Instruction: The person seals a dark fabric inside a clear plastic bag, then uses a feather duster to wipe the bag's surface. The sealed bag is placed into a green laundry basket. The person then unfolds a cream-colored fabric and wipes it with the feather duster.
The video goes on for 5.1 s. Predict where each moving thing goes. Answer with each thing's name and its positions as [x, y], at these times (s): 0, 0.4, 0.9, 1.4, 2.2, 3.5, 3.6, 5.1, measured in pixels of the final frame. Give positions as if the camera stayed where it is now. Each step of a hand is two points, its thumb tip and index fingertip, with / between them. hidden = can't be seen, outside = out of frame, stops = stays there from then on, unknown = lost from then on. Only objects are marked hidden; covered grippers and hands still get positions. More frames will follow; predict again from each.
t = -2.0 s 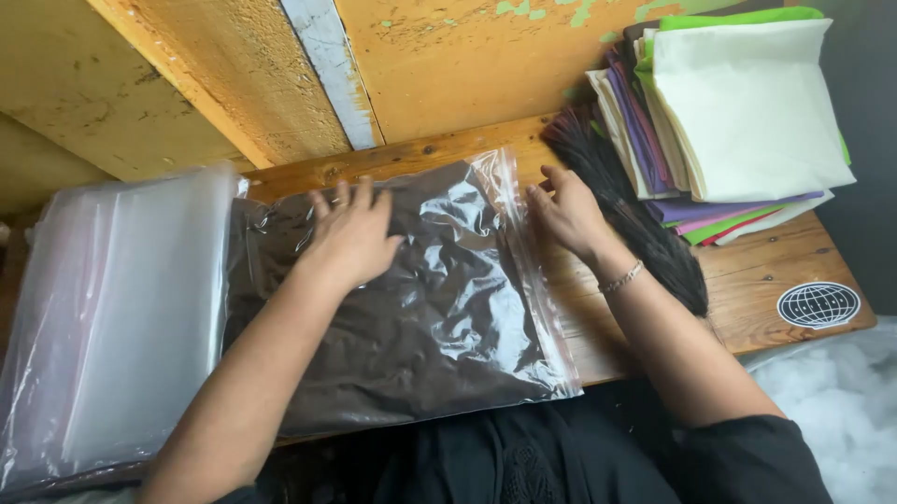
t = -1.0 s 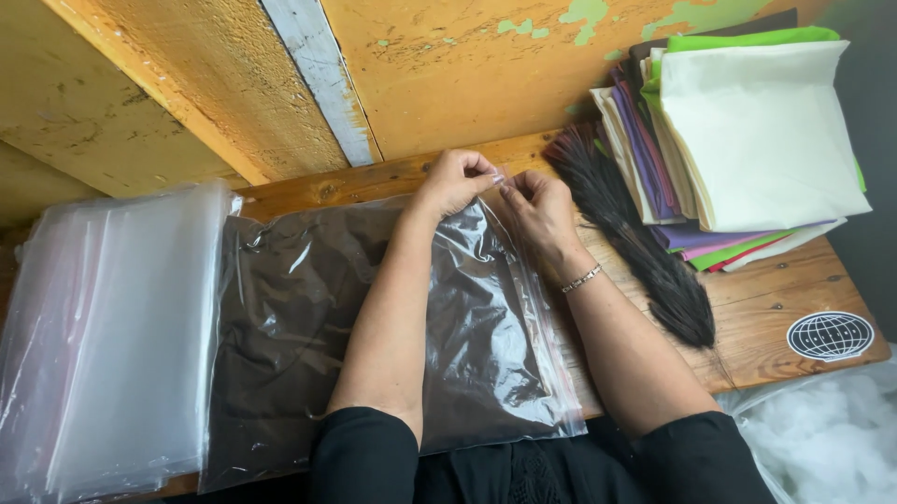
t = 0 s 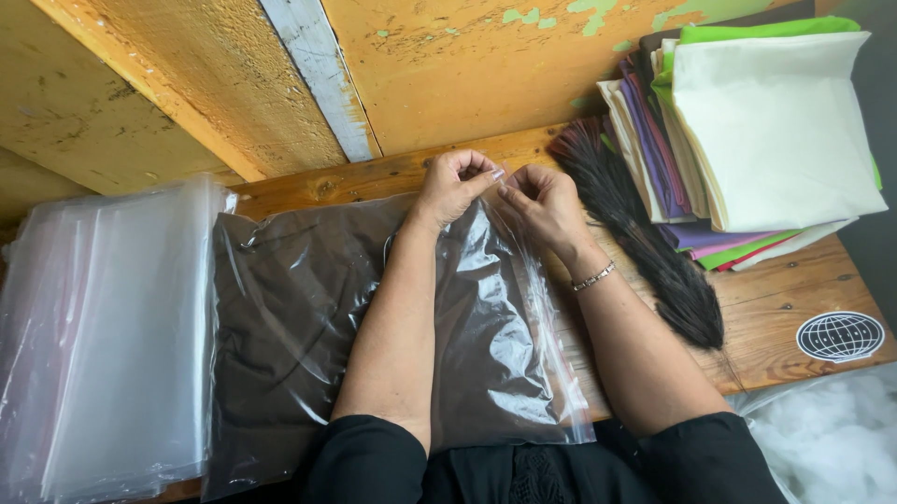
left hand: [501, 176]/[500, 170] [504, 182]/[505, 177] [500, 183]/[494, 178] [501, 178]/[494, 177] [497, 173]/[495, 168] [498, 182]/[487, 177] [496, 181]/[486, 177] [501, 179]/[479, 185]
right hand: [502, 189]/[505, 190] [503, 187]/[505, 188] [499, 193]/[499, 196] [500, 189]/[504, 190] [502, 194]/[504, 198] [506, 219]/[515, 230] [504, 217]/[513, 228] [557, 371]/[579, 389]

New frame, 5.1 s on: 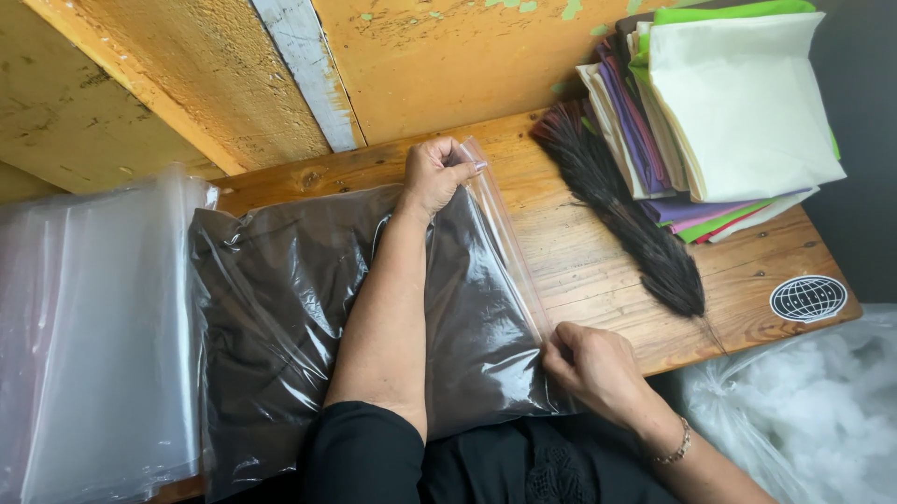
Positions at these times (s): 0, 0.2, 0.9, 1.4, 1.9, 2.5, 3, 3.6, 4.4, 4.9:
clear zip bag with dark brown fabric: [376, 319] [375, 319] [353, 328] [363, 320] [366, 321] [366, 322] [359, 323] [363, 321] [368, 301] [371, 311]
left hand: [484, 164]/[463, 171] [483, 163]/[463, 170] [431, 145]/[408, 159] [439, 145]/[426, 147] [443, 150]/[430, 153] [444, 148]/[424, 158] [440, 144]/[429, 148] [446, 139]/[443, 140] [485, 191]/[485, 200] [496, 244]/[493, 214]
right hand: [547, 347]/[570, 362] [563, 380]/[585, 393] [560, 347]/[582, 358] [456, 201]/[473, 180] [489, 245]/[508, 265] [547, 344]/[577, 364] [542, 370]/[549, 368] [537, 328]/[543, 337] [535, 324]/[547, 326] [542, 336]/[552, 337]

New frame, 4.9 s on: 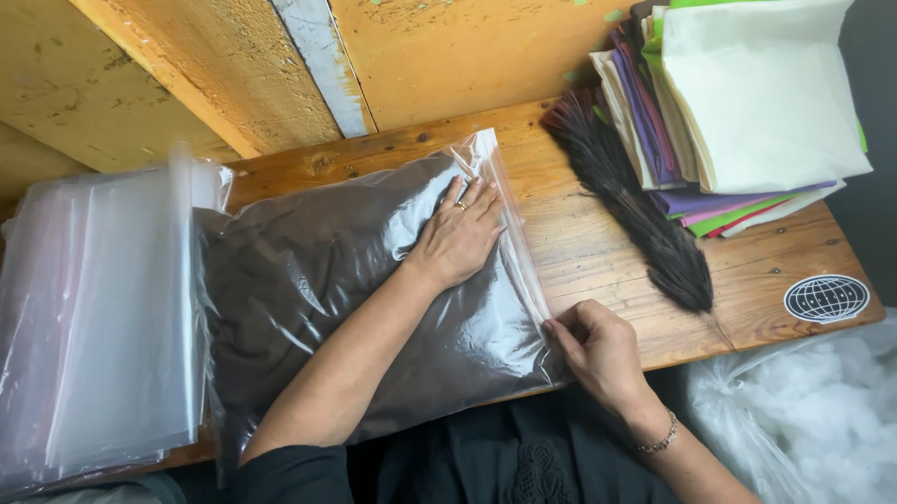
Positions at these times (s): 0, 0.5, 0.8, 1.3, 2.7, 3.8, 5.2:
right hand: [545, 326]/[555, 328] [549, 319]/[561, 328] [555, 317]/[562, 331] [554, 318]/[564, 326] [525, 234]/[533, 242] [520, 238]/[531, 244] [512, 239]/[511, 235]

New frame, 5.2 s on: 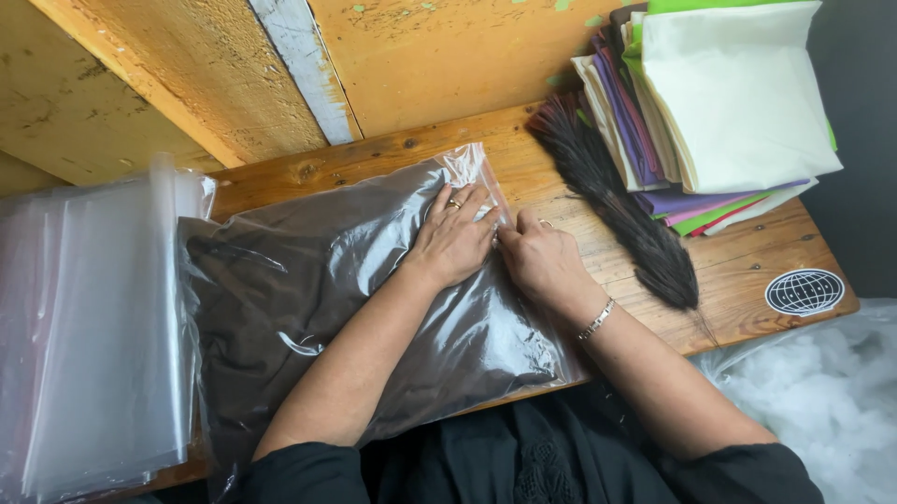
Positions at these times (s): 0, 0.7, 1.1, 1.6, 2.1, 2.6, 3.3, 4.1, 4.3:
left hand: [492, 234]/[498, 213] [490, 228]/[501, 209] [496, 223]/[498, 215] [494, 226]/[498, 210] [493, 231]/[497, 207] [487, 221]/[489, 189] [473, 206]/[480, 178] [461, 168]/[453, 126] [454, 166]/[451, 150]
right hand: [503, 242]/[502, 238] [551, 317]/[554, 301] [537, 299]/[530, 309] [543, 310]/[546, 330] [563, 349]/[567, 364] [561, 345]/[564, 359] [488, 221]/[489, 216] [492, 222]/[486, 217] [495, 225]/[492, 217]

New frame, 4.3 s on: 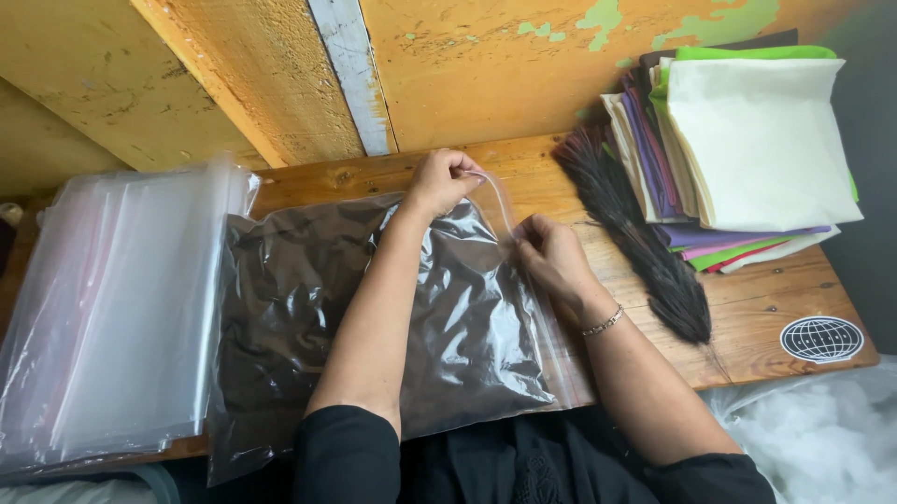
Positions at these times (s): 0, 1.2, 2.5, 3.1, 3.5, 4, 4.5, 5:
left hand: [480, 184]/[479, 170] [494, 204]/[491, 190] [497, 205]/[496, 192] [499, 210]/[499, 197] [492, 202]/[491, 190] [494, 210]/[496, 199] [490, 201]/[489, 191] [490, 197]/[489, 188]
right hand: [514, 243]/[512, 235] [515, 243]/[516, 250] [508, 225]/[507, 229] [504, 223]/[509, 227] [511, 241]/[518, 253] [499, 225]/[506, 236] [510, 253]/[516, 257] [521, 275]/[522, 282]

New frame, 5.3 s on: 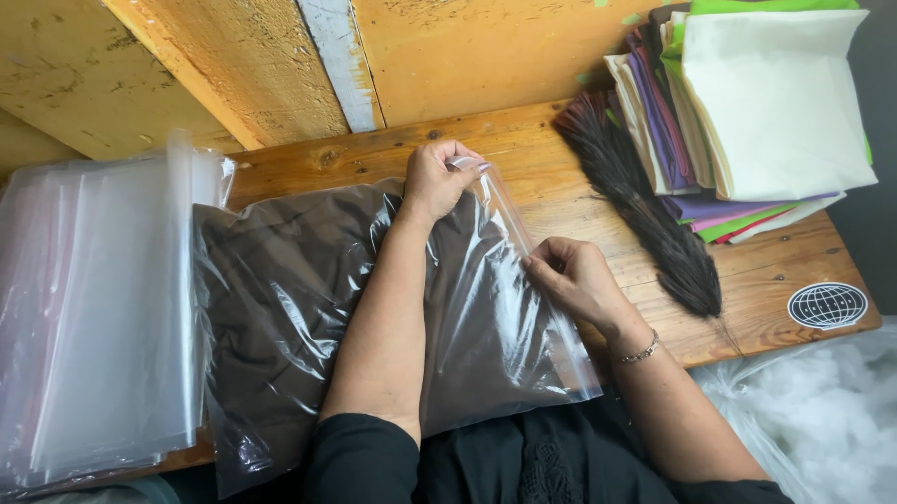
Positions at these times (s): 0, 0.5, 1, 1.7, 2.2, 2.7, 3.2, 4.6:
clear zip bag with dark brown fabric: [384, 314] [383, 313] [383, 313] [382, 314] [375, 316] [369, 318] stops
left hand: [483, 170]/[482, 160] [485, 174]/[484, 164] [484, 171]/[483, 161] [475, 165]/[474, 155] [466, 161]/[466, 153] [459, 161]/[456, 151] [451, 156]/[444, 147] [450, 153]/[445, 145]
right hand: [525, 265]/[528, 273] [534, 278]/[537, 291] [541, 290]/[542, 303] [548, 299]/[548, 312] [551, 309]/[552, 323] [553, 320]/[555, 335] [564, 337]/[571, 351] [501, 240]/[514, 253]

